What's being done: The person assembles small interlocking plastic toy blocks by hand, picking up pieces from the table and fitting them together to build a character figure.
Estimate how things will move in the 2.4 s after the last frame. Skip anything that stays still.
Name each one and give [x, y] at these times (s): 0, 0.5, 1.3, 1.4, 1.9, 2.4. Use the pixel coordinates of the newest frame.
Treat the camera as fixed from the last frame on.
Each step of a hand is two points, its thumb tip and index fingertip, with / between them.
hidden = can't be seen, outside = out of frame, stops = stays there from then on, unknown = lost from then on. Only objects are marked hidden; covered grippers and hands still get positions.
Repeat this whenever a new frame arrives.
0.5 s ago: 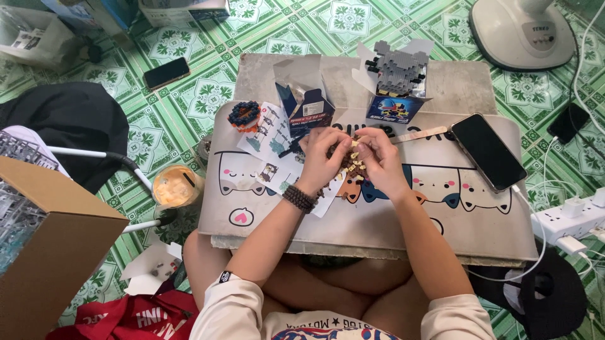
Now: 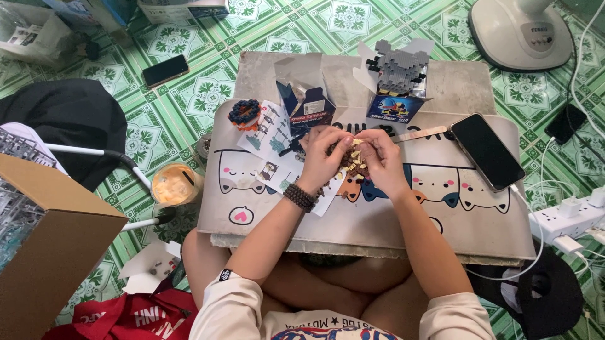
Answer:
right hand: [364, 141]/[358, 136] [368, 140]/[361, 139] [374, 132]/[370, 129] [375, 133]/[368, 130] [367, 142]/[361, 143] [359, 145]/[358, 144]

